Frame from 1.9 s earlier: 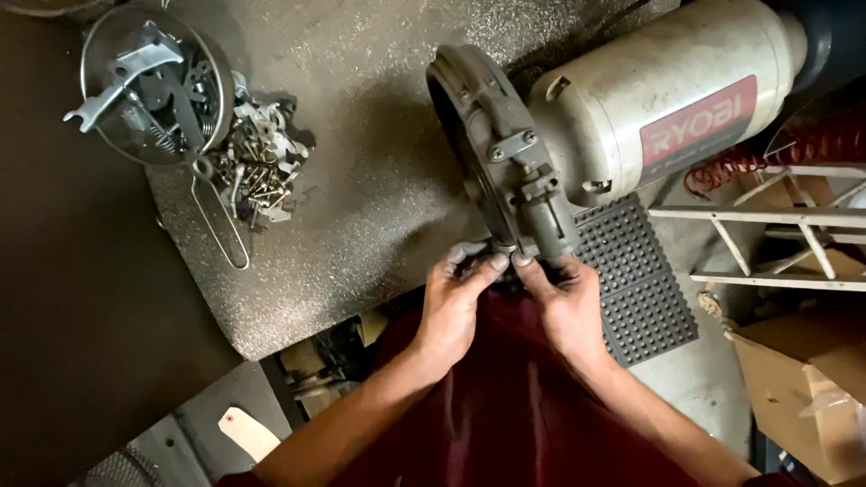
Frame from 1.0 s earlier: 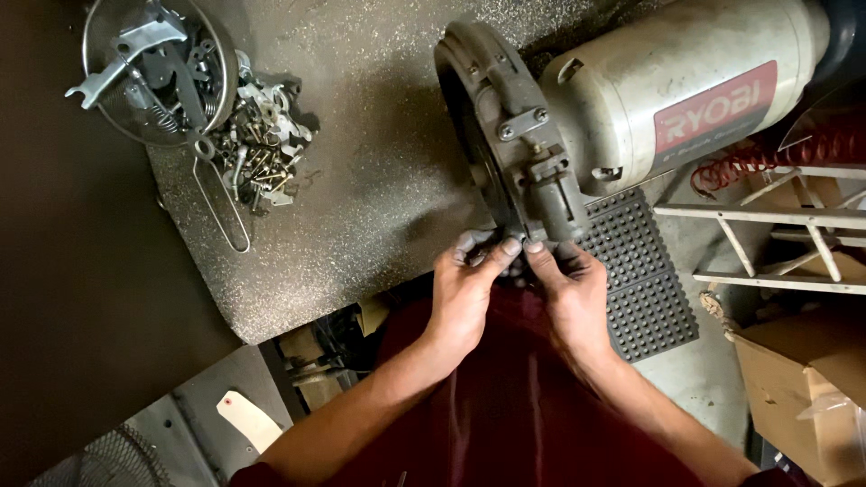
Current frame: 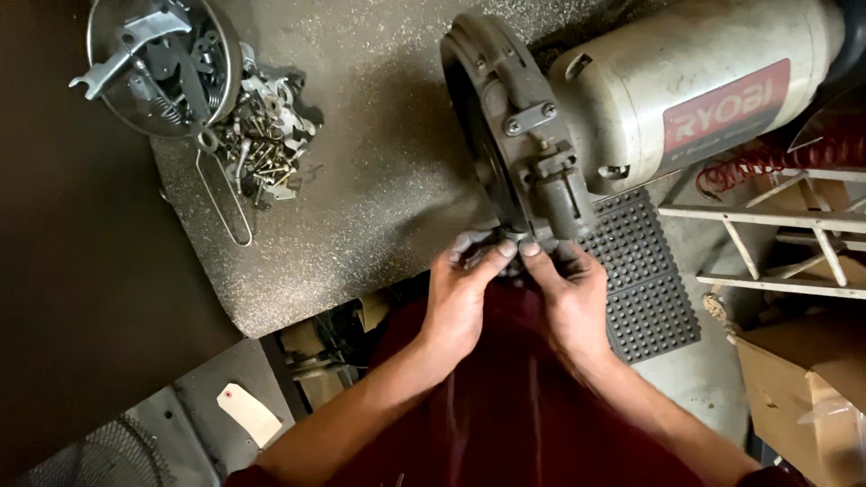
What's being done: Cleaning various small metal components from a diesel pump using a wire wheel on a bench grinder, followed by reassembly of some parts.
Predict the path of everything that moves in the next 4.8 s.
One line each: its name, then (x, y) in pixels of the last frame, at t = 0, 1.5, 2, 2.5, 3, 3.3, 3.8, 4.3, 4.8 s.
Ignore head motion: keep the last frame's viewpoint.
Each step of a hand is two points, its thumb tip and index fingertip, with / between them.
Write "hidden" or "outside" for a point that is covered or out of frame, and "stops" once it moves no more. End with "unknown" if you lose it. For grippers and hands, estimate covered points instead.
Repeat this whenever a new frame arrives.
round metal plug: (517, 239) (547, 294) (518, 280) (517, 253) (520, 243) (519, 242) (528, 257) (527, 247) (513, 237)
left hand: (519, 243)/(509, 231) (540, 320)/(522, 273) (536, 307)/(502, 262) (519, 275)/(503, 253) (524, 248)/(508, 232) (521, 249)/(506, 235) (538, 280)/(513, 252) (527, 258)/(509, 236) (514, 242)/(499, 234)
right hand: (527, 237)/(524, 255) (561, 319)/(560, 273) (551, 304)/(520, 266) (531, 264)/(516, 251) (524, 247)/(517, 244) (527, 245)/(515, 251) (540, 267)/(523, 253) (528, 271)/(519, 252) (515, 248)/(519, 264)

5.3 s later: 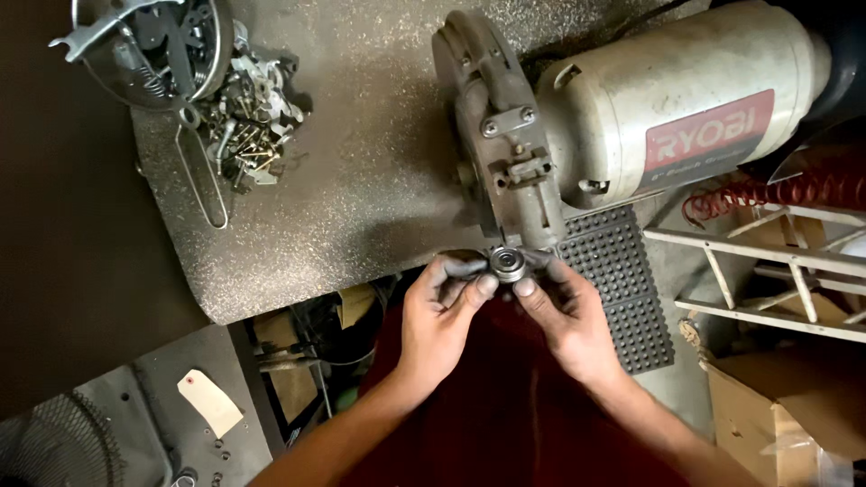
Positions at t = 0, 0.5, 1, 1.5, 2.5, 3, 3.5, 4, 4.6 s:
round metal plug: (507, 264) (493, 243) (485, 278) (470, 323) (286, 294) (219, 155) (130, 17) stops
left hand: (494, 282)/(482, 271) (488, 246)/(477, 237) (475, 300)/(457, 268) (450, 351)/(432, 310) (247, 322)/(229, 299) (143, 280)/(143, 260) (147, 287)/(156, 275) (185, 267)/(193, 258) (178, 239)/(173, 221)
right hand: (518, 276)/(505, 266) (499, 253)/(500, 275) (479, 296)/(476, 273) (477, 333)/(480, 295) (281, 328)/(279, 267) (157, 171)/(204, 160) (179, 136)/(192, 132) (236, 144)/(235, 136) (224, 177)/(243, 158)

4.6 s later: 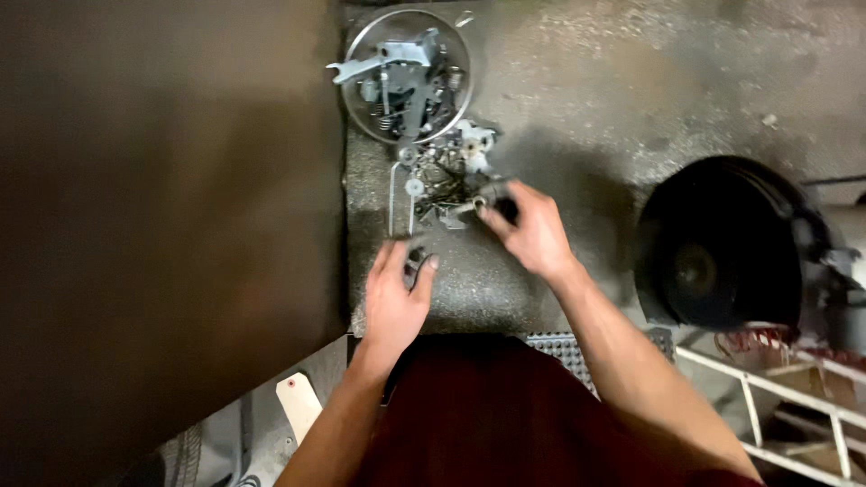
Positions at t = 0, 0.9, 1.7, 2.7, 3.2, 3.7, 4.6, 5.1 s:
bent metal tube with banjo eye: (468, 207) (685, 337) (707, 336) (703, 338) (706, 340) (699, 335) stops
left hand: (432, 256)/(426, 239) (666, 338)/(659, 325) (676, 335)/(670, 336) (690, 340)/(678, 347) (684, 341)/(676, 345) (684, 334)/(670, 326) (687, 327)/(682, 340) (676, 333)/(669, 336)
right hand: (474, 215)/(493, 204) (685, 352)/(666, 370) (721, 348)/(730, 355) (735, 352)/(730, 370) (735, 350)/(741, 385) (732, 335)/(750, 377) (733, 342)/(727, 372) (731, 332)/(722, 368)

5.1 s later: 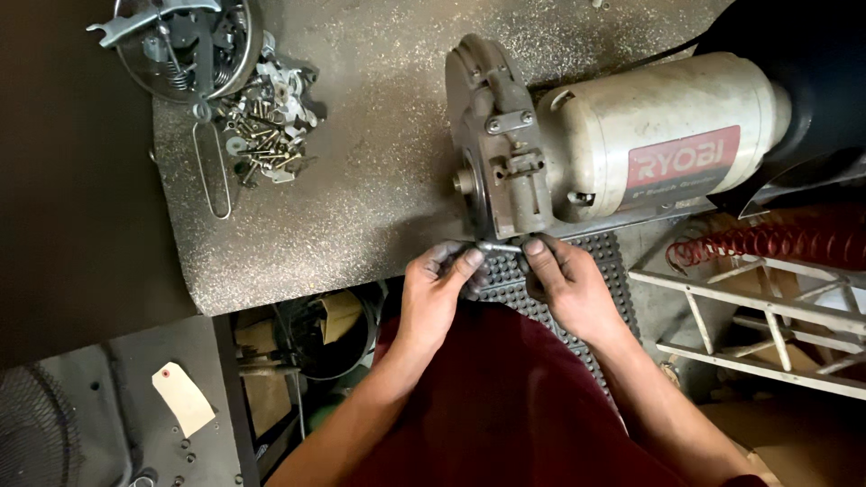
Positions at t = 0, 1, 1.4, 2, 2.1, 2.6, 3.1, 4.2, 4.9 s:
left hand: (481, 252)/(482, 257) (485, 254)/(479, 252) (491, 262)/(484, 253) (489, 250)/(492, 254) (487, 248)/(490, 253) (496, 262)/(495, 261) (491, 255)/(488, 262) (466, 238)/(467, 257) (454, 231)/(461, 254)
right hand: (533, 241)/(531, 280) (509, 270)/(506, 281) (508, 274)/(497, 293) (506, 263)/(496, 287) (505, 258)/(495, 282) (510, 271)/(523, 291) (524, 249)/(545, 279) (524, 263)/(519, 269) (522, 249)/(513, 280)

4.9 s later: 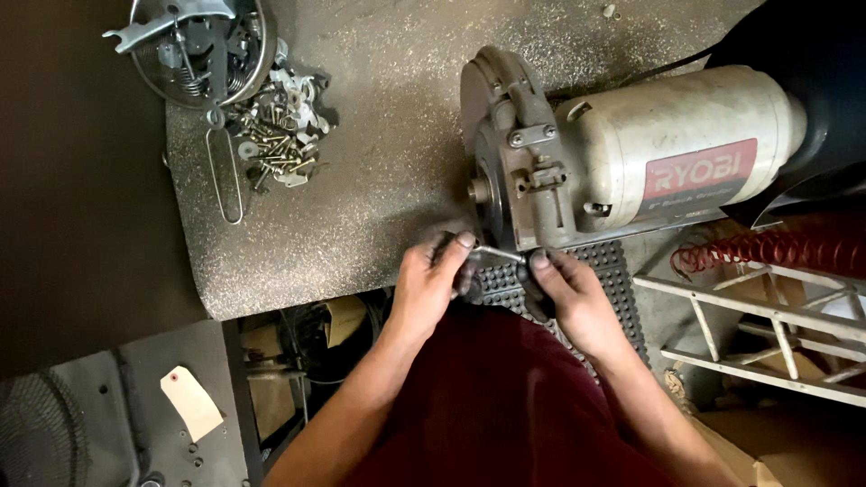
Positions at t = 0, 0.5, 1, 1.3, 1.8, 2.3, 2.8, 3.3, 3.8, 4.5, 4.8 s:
bent metal tube with banjo eye: (499, 253) (498, 252) (495, 251) (500, 252) (495, 252) (520, 255) (500, 250) (498, 249) (501, 258) (503, 256) (509, 254)
left hand: (468, 238)/(474, 260) (478, 253)/(471, 251) (473, 243)/(459, 237) (479, 242)/(468, 243) (476, 265)/(463, 241) (491, 267)/(488, 255) (482, 244)/(470, 240) (476, 235)/(470, 236) (494, 264)/(489, 260) (494, 267)/(488, 256) (492, 250)/(486, 279)
right hand: (535, 256)/(526, 287) (537, 248)/(521, 283) (528, 250)/(510, 285) (536, 248)/(520, 280) (533, 249)/(513, 279) (557, 250)/(534, 282) (541, 251)/(520, 282) (536, 247)/(519, 282) stops

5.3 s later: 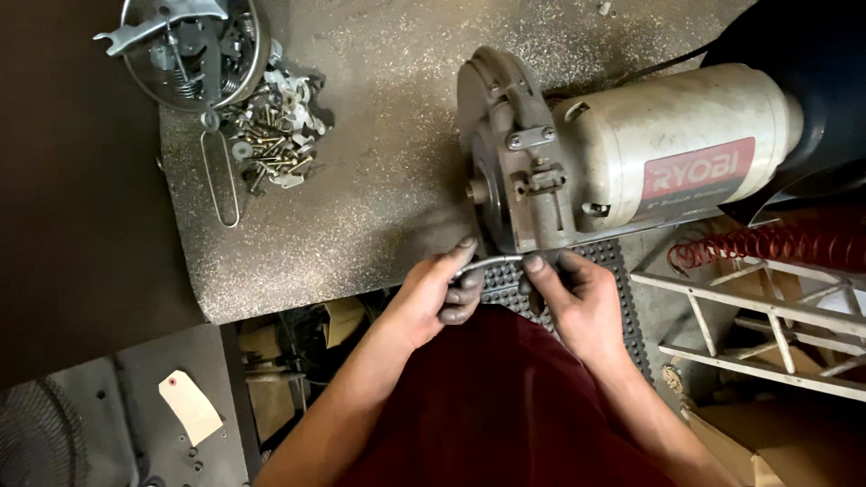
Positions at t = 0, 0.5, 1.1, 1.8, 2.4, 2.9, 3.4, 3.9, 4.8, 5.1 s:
bent metal tube with banjo eye: (492, 261) (393, 281) (188, 70) hidden hidden hidden hidden hidden hidden hidden
large pale metal lever bracket: (296, 103) (296, 103) (296, 103) (296, 103) (274, 94) (293, 96) (287, 153) (277, 158) (291, 171) (291, 171)
small curved metal lever: hidden hidden hidden hidden hidden (295, 82) (314, 143) (349, 180) (365, 255) (393, 288)
left hand: (475, 240)/(467, 281) (383, 288)/(385, 279) (204, 225)/(205, 203) (212, 228)/(221, 213) (205, 227)/(214, 215) (213, 226)/(224, 214) (278, 192)/(293, 182) (272, 194)/(287, 189) (356, 264)/(364, 229) (380, 292)/(394, 262)
right hand: (532, 259)/(526, 288) (414, 281)/(415, 286) (199, 109)/(222, 114) (262, 151)/(274, 143) (262, 112)/(284, 99) (287, 107)/(310, 113) (305, 174)/(318, 175) (363, 180)/(371, 170) (371, 279)/(381, 260) (384, 318)/(411, 266)

